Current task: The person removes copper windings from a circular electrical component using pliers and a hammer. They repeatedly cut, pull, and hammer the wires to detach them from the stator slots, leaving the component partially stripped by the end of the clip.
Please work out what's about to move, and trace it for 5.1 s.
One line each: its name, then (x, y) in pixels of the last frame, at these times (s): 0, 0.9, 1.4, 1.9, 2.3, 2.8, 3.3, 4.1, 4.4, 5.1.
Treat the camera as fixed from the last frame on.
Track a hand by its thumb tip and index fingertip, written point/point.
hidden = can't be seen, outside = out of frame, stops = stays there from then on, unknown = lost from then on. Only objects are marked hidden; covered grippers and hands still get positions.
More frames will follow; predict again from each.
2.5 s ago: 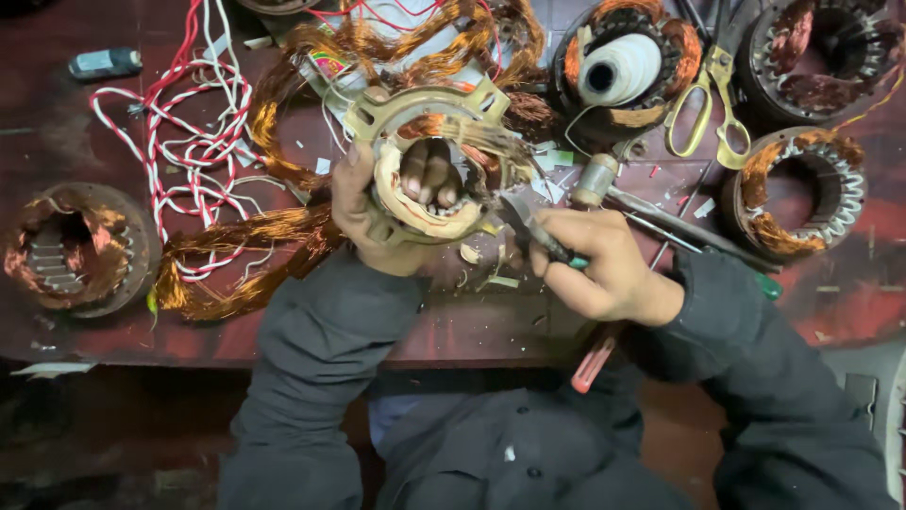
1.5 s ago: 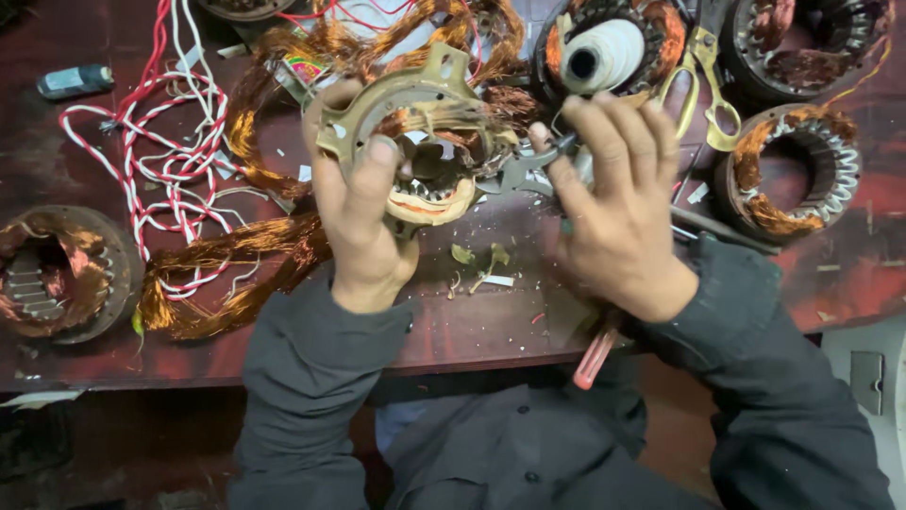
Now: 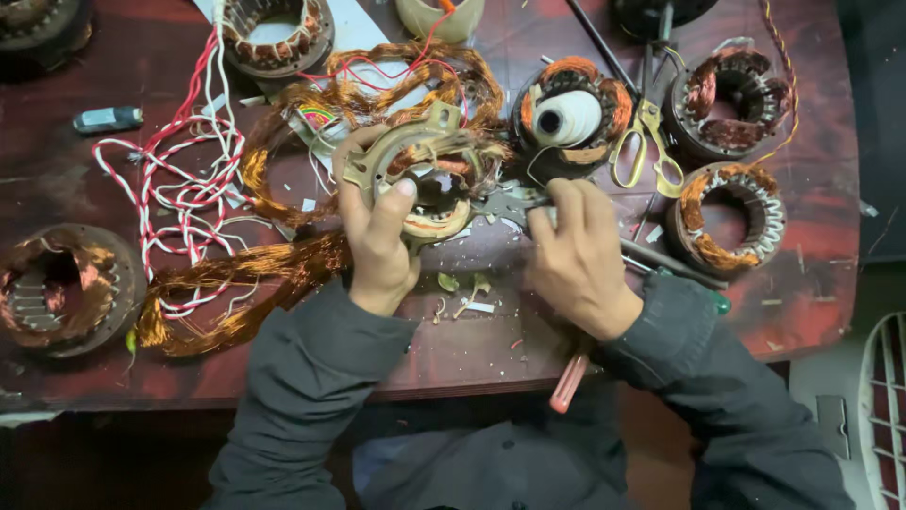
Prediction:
stator in brass-coloured housing: (420, 177) (421, 184) (430, 170) (430, 176) (444, 196) (415, 185) (428, 201) (427, 192) (434, 200) (429, 185)
cutting pliers with green-tipped handle: (527, 211) (530, 210) (531, 205) (573, 202) (595, 152) (520, 208) (516, 213) (530, 242) (532, 258) (551, 222)
left hand: (404, 188)/(379, 128) (411, 188)/(387, 132) (429, 194)/(375, 133) (421, 176)/(403, 116) (443, 197)/(429, 143) (403, 190)/(378, 142) (451, 226)/(388, 187) (402, 205)/(404, 140) (402, 209)/(420, 142) (415, 186)/(400, 130)
right hand: (541, 228)/(536, 194) (546, 225)/(536, 192) (543, 236)/(530, 213) (589, 262)/(571, 253) (618, 217)/(581, 186) (551, 232)/(529, 203) (528, 248)/(518, 203) (541, 268)/(543, 252) (550, 285)/(538, 276) (565, 246)/(529, 217)

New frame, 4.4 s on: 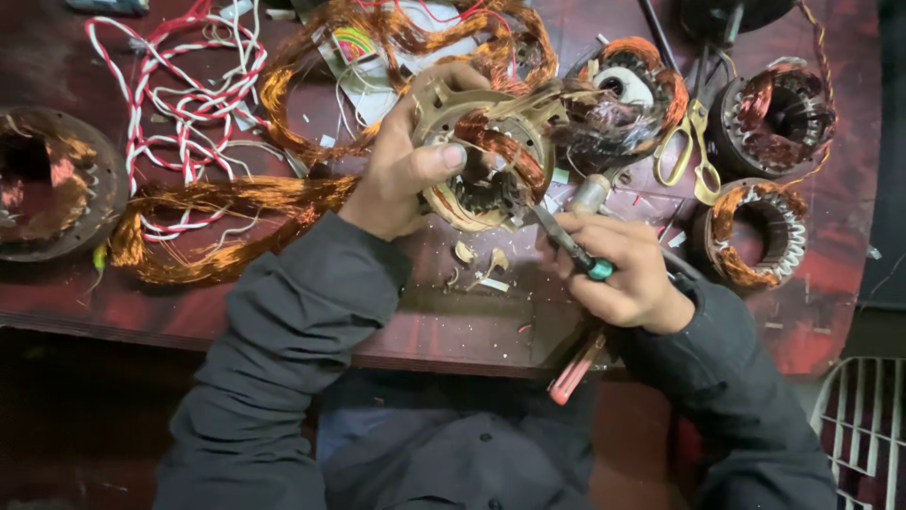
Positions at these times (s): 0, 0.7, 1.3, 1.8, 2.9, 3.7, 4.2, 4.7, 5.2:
stator in brass-coloured housing: (484, 156) (489, 136) (487, 130) (497, 148) (492, 167) (493, 150) (500, 159) (511, 176) (510, 184)
cutting pliers with green-tipped handle: (563, 241) (591, 206) (577, 190) (576, 204) (565, 250) (585, 223) (583, 210) (591, 265) (576, 267)
left hand: (452, 158)/(477, 84) (477, 134)/(467, 63) (475, 131)/(454, 74) (526, 181)/(477, 105) (463, 165)/(491, 107) (496, 155)/(466, 105) (513, 178)/(470, 125) (495, 188)/(490, 112) (476, 174)/(512, 105)
right hand: (576, 272)/(567, 261) (598, 235)/(571, 196) (590, 216)/(586, 171) (575, 234)/(583, 208) (579, 282)/(579, 282) (592, 251)/(580, 219) (583, 241)/(590, 210) (584, 273)/(583, 268) (583, 303)/(588, 307)

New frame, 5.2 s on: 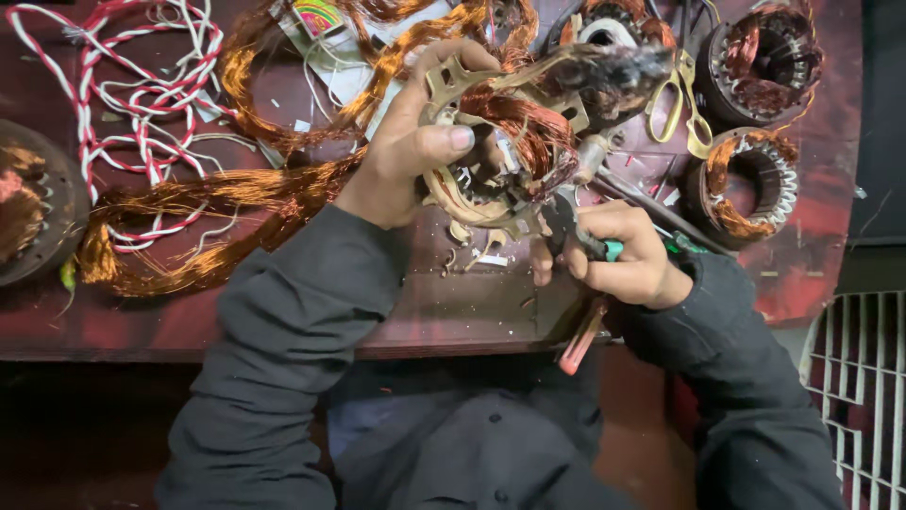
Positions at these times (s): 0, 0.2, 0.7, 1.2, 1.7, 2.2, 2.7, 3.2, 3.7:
stator in brass-coloured housing: (495, 149) (488, 108) (474, 125) (479, 144) (500, 125) (461, 94) (450, 114) (449, 120) (449, 126)
cutting pliers with green-tipped handle: (571, 231) (575, 186) (585, 183) (575, 201) (628, 209) (629, 84) (576, 126) (564, 138) (551, 159)
left hand: (458, 140)/(491, 59) (467, 114)/(465, 37) (482, 147)/(445, 74) (489, 163)/(443, 101) (488, 130)/(485, 65) (461, 98)/(437, 36) (426, 105)/(423, 42) (441, 118)/(427, 59) (442, 121)/(428, 63)
right hand: (580, 268)/(585, 272) (583, 242)/(568, 233) (588, 217)/(585, 170) (574, 229)/(581, 206) (637, 271)/(634, 260) (655, 172)/(606, 140) (607, 124)/(599, 116) (590, 136)/(586, 126) (572, 171)/(573, 158)

